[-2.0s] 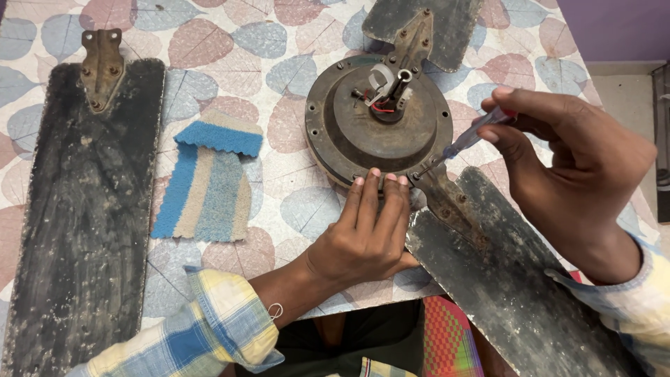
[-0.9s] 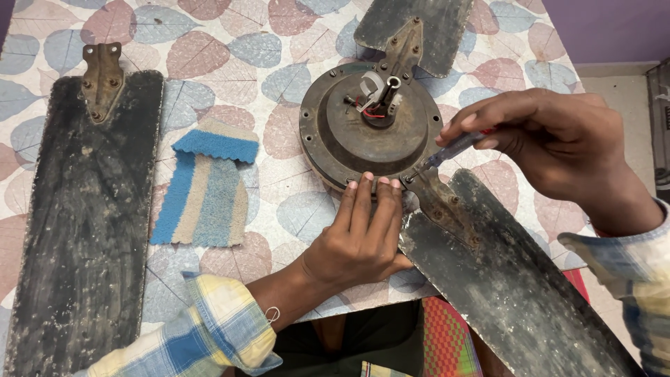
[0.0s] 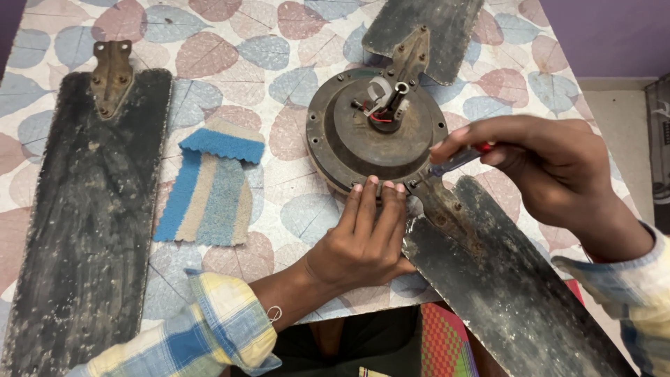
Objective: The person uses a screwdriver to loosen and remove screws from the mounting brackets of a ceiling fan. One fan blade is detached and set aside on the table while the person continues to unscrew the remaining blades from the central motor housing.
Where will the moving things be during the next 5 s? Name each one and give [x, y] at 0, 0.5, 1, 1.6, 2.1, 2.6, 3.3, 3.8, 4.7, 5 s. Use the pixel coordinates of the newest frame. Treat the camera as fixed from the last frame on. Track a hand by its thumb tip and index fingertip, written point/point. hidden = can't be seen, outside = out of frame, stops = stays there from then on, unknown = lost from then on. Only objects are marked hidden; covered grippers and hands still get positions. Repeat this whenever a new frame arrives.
clear screwdriver with red cap: [454, 161] [454, 159] [454, 152] [459, 142] [451, 147] [457, 146] [456, 146] [456, 140] [456, 139] [450, 149]
right hand: [480, 151]/[458, 139] [472, 153]/[471, 130] [465, 158]/[462, 123] [485, 132]/[475, 97] [472, 141]/[463, 126] [481, 141]/[471, 118] [480, 140]/[492, 117] [482, 129]/[476, 108] [481, 129]/[481, 105] [480, 124]/[471, 130]

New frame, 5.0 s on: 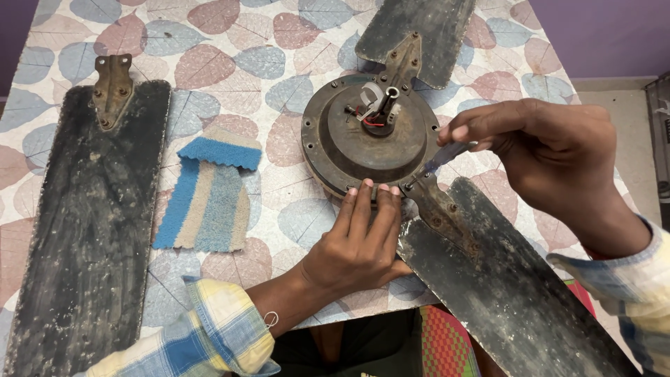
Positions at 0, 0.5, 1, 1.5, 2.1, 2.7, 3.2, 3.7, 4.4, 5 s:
clear screwdriver with red cap: [447, 154] [446, 158] [449, 148] [444, 155] [443, 151] [441, 158] [454, 150] [454, 146] [453, 133] [454, 135]
right hand: [476, 129]/[467, 135] [470, 153]/[460, 137] [470, 141]/[474, 108] [467, 139]/[463, 123] [467, 146]/[471, 121] [455, 179]/[454, 140] [479, 137]/[475, 116] [477, 133]/[480, 117] [463, 143]/[471, 105] [467, 143]/[471, 101]

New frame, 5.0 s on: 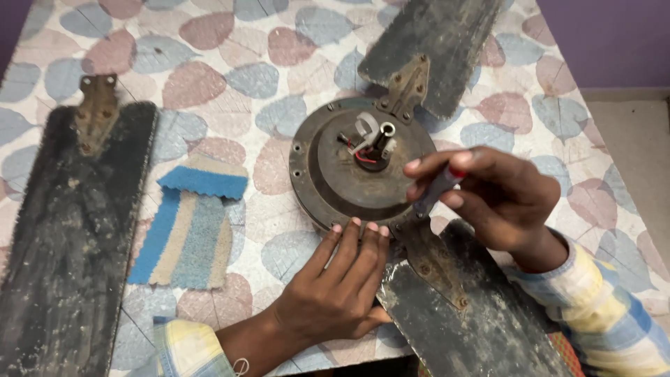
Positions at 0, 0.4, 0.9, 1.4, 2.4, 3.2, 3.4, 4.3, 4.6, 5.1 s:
clear screwdriver with red cap: [437, 188] [441, 185] [447, 185] [447, 185] [421, 202] [436, 192] [443, 188] [533, 211] [524, 228] [445, 192]
round ceiling fan motor housing: [363, 168] [365, 170] [367, 172] [366, 171] [361, 184] [360, 186] [360, 186] [360, 180] [361, 183] [361, 177]
left hand: [401, 316]/[379, 230] [404, 318]/[379, 232] [403, 322]/[380, 234] [401, 327]/[380, 224] [389, 304]/[368, 207] [412, 330]/[376, 214] [411, 326]/[376, 214] [411, 330]/[385, 216] [411, 335]/[377, 214] [411, 333]/[375, 210]
right hand: [451, 195]/[452, 156] [450, 201]/[458, 144] [429, 218]/[461, 151] [429, 215]/[462, 150] [411, 221]/[427, 168] [421, 209]/[451, 152] [426, 209]/[457, 153] [540, 217]/[578, 172] [528, 233]/[574, 189] [431, 213]/[469, 153]

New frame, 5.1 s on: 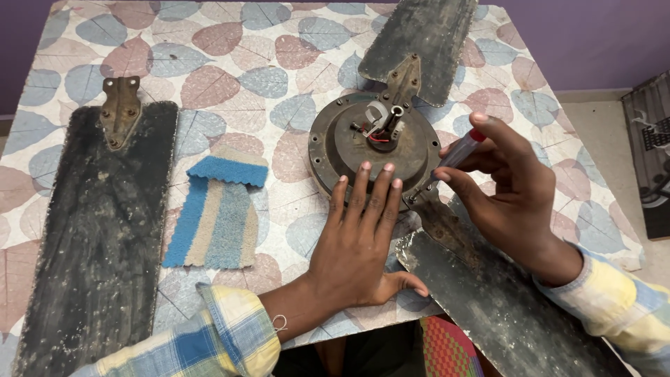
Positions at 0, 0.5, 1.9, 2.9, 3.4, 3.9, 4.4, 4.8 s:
clear screwdriver with red cap: [457, 155] [456, 159] [452, 161] [447, 163] [453, 162] [444, 165] [449, 165] [455, 159]
right hand: [444, 177]/[480, 116] [440, 176]/[478, 118] [467, 168]/[472, 134] [465, 153]/[468, 136] [468, 156]/[467, 125] [461, 168]/[451, 132] [469, 161]/[466, 133] [483, 148]/[476, 126]

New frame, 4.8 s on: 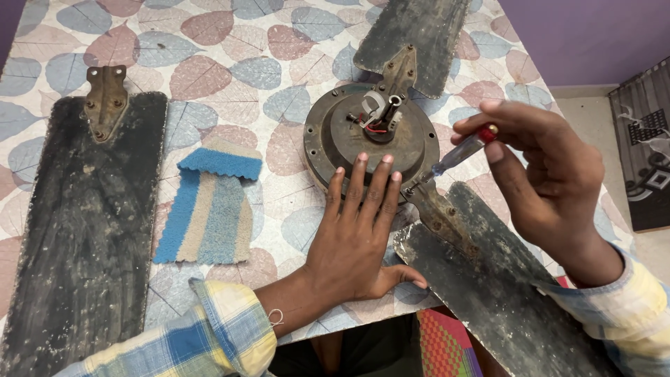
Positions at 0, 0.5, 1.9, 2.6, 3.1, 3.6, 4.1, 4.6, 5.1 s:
clear screwdriver with red cap: [457, 154] [461, 151] [458, 157] [451, 156] [447, 156] [447, 153] [452, 152] [487, 140] [452, 182]
right hand: [487, 143]/[480, 120] [494, 142]/[488, 117] [468, 154]/[483, 118] [458, 161]/[472, 119] [464, 152]/[454, 122] [459, 161]/[464, 113] [464, 155]/[465, 115] [508, 137]/[501, 106] [421, 193]/[423, 178]

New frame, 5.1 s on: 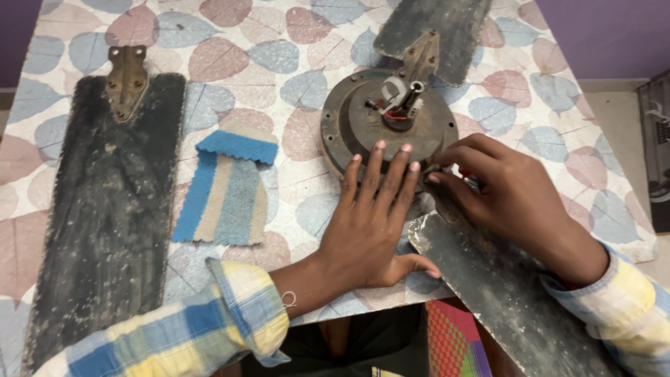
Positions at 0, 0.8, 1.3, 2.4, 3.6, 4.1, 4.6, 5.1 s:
clear screwdriver with red cap: [468, 174] [473, 169] [459, 147] [521, 198] [514, 118] [516, 129] stops
round ceiling fan motor housing: [389, 131] [392, 129] [402, 130] [421, 132] [417, 125] stops
dark fan blade with rusty bracket: [513, 287] [513, 287] [513, 287] [520, 300] [485, 280] stops
small dark metal screw: [427, 175] [427, 168] [414, 148] [376, 140] stops
left hand: [438, 275]/[406, 166] [435, 277]/[406, 168] [435, 258]/[402, 167] [434, 245]/[409, 160] [462, 216]/[443, 127] [459, 215]/[443, 130] [456, 220]/[442, 142] [454, 219]/[442, 142]
right hand: [436, 184]/[438, 169] [441, 179]/[437, 162] [429, 148]/[423, 135] [485, 197]/[478, 188] [498, 119]/[523, 74] [499, 140]/[534, 95] [492, 145]/[546, 94] [487, 163]/[543, 103]

